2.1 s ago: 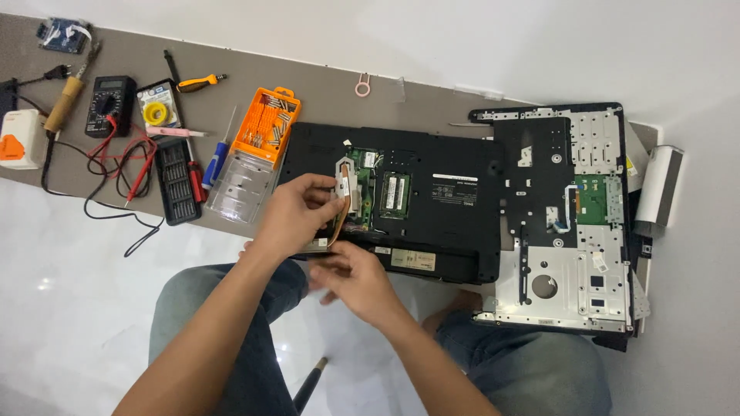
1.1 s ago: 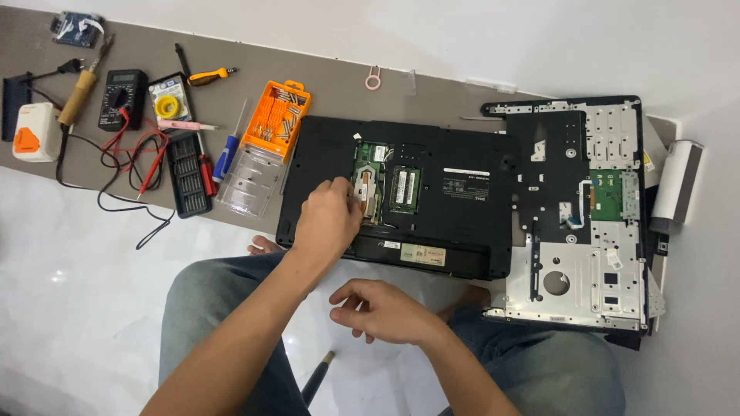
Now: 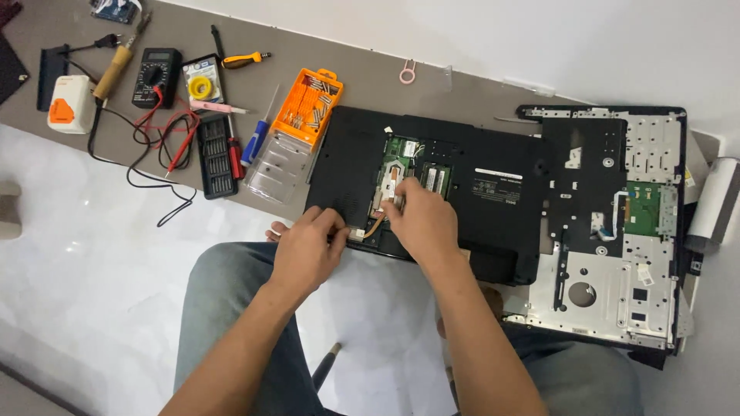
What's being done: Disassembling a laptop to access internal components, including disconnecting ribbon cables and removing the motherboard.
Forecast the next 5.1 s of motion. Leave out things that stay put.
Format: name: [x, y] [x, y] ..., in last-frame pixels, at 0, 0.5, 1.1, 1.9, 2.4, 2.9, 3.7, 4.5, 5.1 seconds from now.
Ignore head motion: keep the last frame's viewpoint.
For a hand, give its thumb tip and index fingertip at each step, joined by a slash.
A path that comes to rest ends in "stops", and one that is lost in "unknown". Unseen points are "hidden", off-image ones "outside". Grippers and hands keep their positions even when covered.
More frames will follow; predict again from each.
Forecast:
blue-handled screwdriver: [262, 127] [262, 127] [262, 127] [304, 175] [337, 183] [340, 180] [371, 179] [366, 172] [369, 173]
left hand: [344, 233]/[340, 233] [348, 232]/[342, 234] [255, 154]/[249, 150] [295, 168]/[281, 161] [335, 181]/[315, 167] [334, 180]/[318, 166] [376, 154]/[365, 147] [369, 169]/[371, 149] [372, 173]/[376, 153]
right hand: [395, 204]/[402, 192] [391, 209]/[404, 198] [387, 213]/[402, 202] [379, 230]/[388, 215] [367, 242]/[386, 210] stops

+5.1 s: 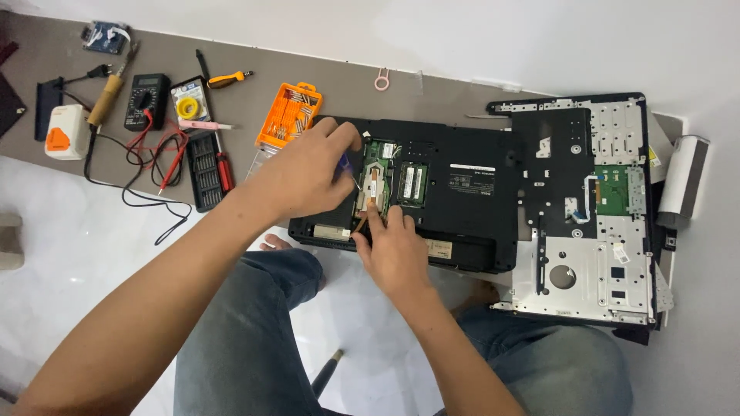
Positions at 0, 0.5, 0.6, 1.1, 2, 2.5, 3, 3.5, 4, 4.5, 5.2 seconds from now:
blue-handled screwdriver: [347, 169] [337, 196] [333, 195] [336, 195] [341, 194] [337, 200] [343, 200] [350, 200] [346, 199] [363, 180] [370, 181]
left hand: [348, 168]/[352, 150] [327, 188]/[333, 181] [323, 189]/[328, 181] [337, 192]/[341, 188] [344, 195]/[345, 164] [346, 197]/[339, 178] [343, 192]/[335, 180] [342, 209]/[360, 189] [354, 195]/[340, 177] [352, 173]/[350, 165] [360, 176]/[357, 168]

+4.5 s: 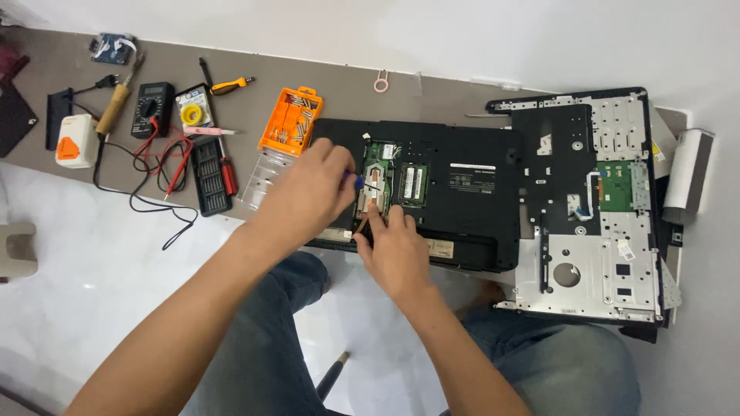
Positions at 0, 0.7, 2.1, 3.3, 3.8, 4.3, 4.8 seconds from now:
heatsink with copper heat pipe: [371, 200] [379, 200] [382, 201] [391, 209] stops
blue-handled screwdriver: [358, 183] [367, 183] [369, 185] [380, 177] [380, 171] stops
left hand: [346, 176]/[345, 168] [355, 179]/[352, 171] [361, 179]/[359, 173] [370, 180]/[387, 143] [394, 167]/[377, 142] [378, 166]/[377, 145] [383, 167]/[373, 151]
right hand: [358, 234]/[373, 208] [359, 235]/[374, 209] [360, 235]/[374, 207] [372, 370]/[388, 351] [378, 357]/[396, 344] stops

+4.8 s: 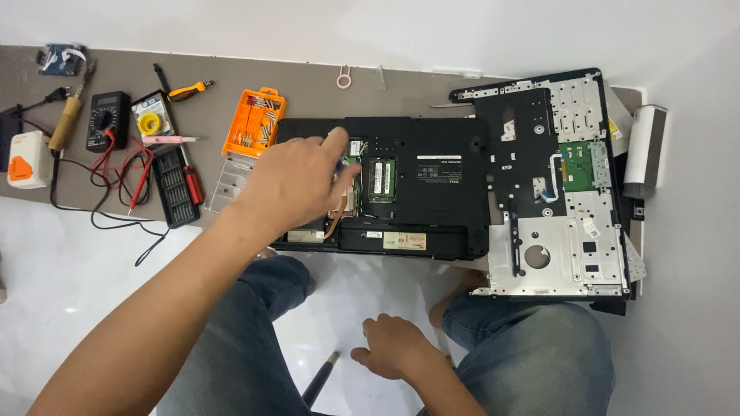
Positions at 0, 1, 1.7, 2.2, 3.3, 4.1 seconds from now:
blue-handled screwdriver: [340, 166] [334, 202] [332, 200] [331, 198] [343, 201] [347, 197]
left hand: [342, 164]/[332, 149] [326, 196]/[319, 187] [321, 192]/[315, 185] [318, 190]/[314, 183] [338, 203]/[347, 175] [352, 200]/[357, 173]

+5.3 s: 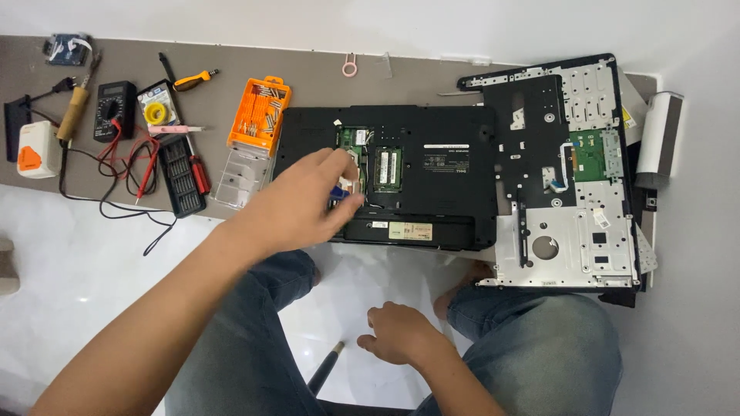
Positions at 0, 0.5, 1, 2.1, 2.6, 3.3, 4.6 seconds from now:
blue-handled screwdriver: [340, 193] [336, 186] [333, 179] [328, 142] [345, 126] [339, 135] [340, 135]
left hand: [354, 197]/[345, 178] [348, 190]/[348, 170] [330, 164]/[313, 160] [321, 135]/[308, 130] [334, 129]/[338, 110] [329, 126]/[335, 108] [334, 119]/[325, 114]

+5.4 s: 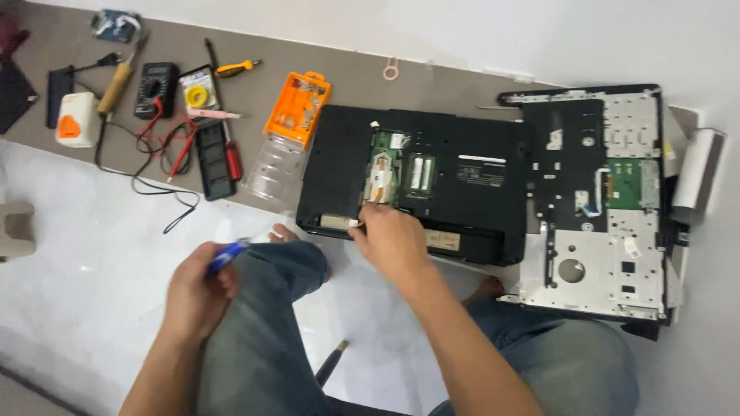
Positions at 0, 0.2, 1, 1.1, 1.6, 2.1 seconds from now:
blue-handled screwdriver: [239, 246] [239, 239] [243, 222] [282, 243] [337, 269] [320, 258]
left hand: [207, 242]/[228, 251] [208, 236]/[232, 245] [248, 250]/[264, 234] [299, 277]/[301, 258] [325, 262]/[332, 226] [325, 264]/[312, 221]
right hand: [356, 234]/[364, 228] [361, 216]/[367, 219] [393, 255]/[405, 229] [409, 314]/[414, 294] [420, 320]/[430, 314] [417, 328]/[427, 320]

